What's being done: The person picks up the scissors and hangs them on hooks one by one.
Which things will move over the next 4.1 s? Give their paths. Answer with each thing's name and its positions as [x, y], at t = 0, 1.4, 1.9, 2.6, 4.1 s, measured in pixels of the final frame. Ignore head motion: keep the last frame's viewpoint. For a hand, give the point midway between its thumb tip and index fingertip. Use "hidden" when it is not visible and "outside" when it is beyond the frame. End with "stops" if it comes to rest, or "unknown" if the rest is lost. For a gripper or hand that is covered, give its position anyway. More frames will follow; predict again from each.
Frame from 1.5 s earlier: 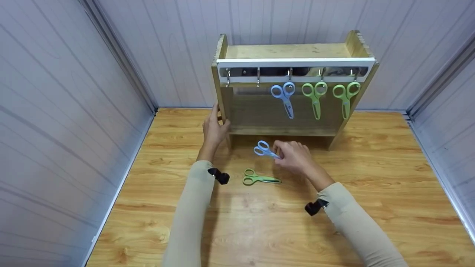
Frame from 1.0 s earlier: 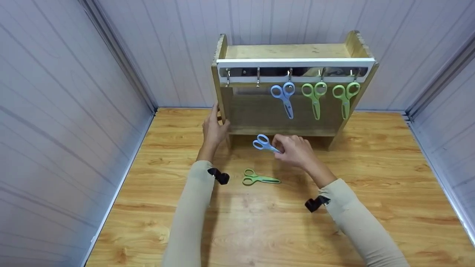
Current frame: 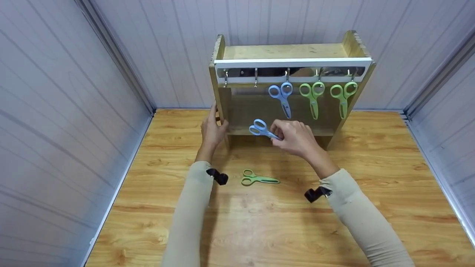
blue scissors: [265, 132] [259, 111] [259, 105] [259, 100] [257, 99]
right hand: [270, 135] [265, 114] [264, 109] [263, 106] [259, 109]

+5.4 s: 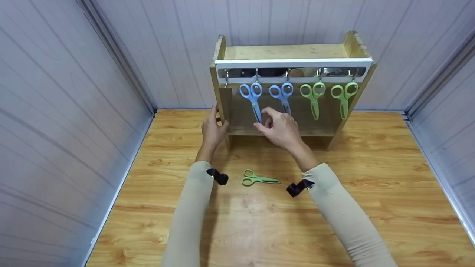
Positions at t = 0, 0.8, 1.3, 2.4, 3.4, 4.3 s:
right hand: [255, 118] [260, 122] [262, 125] [262, 151] [258, 167] [260, 179]

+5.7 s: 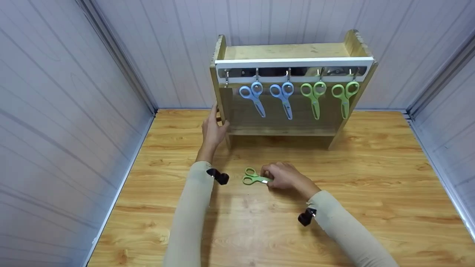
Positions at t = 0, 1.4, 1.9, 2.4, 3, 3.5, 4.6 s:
green scissors: [258, 178] [258, 179] [259, 177] [259, 172] [260, 166] [262, 160] [258, 149]
right hand: [263, 180] [264, 181] [265, 179] [266, 176] [268, 171] [271, 164] [266, 153]

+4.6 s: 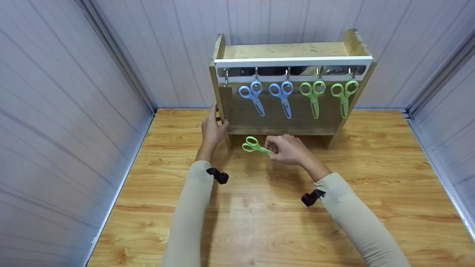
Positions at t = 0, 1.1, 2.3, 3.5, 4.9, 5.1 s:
green scissors: [258, 148] [250, 135] [240, 122] [231, 106] [232, 102] [232, 102]
right hand: [266, 152] [258, 141] [249, 129] [239, 114] stops

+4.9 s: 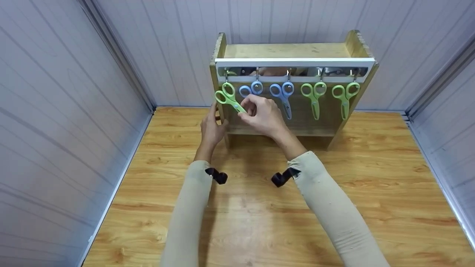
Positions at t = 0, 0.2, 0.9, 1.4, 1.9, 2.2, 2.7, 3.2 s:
right hand: [238, 110] [238, 110] [241, 117] [241, 120] [237, 121] [234, 120] [234, 120] [238, 124]

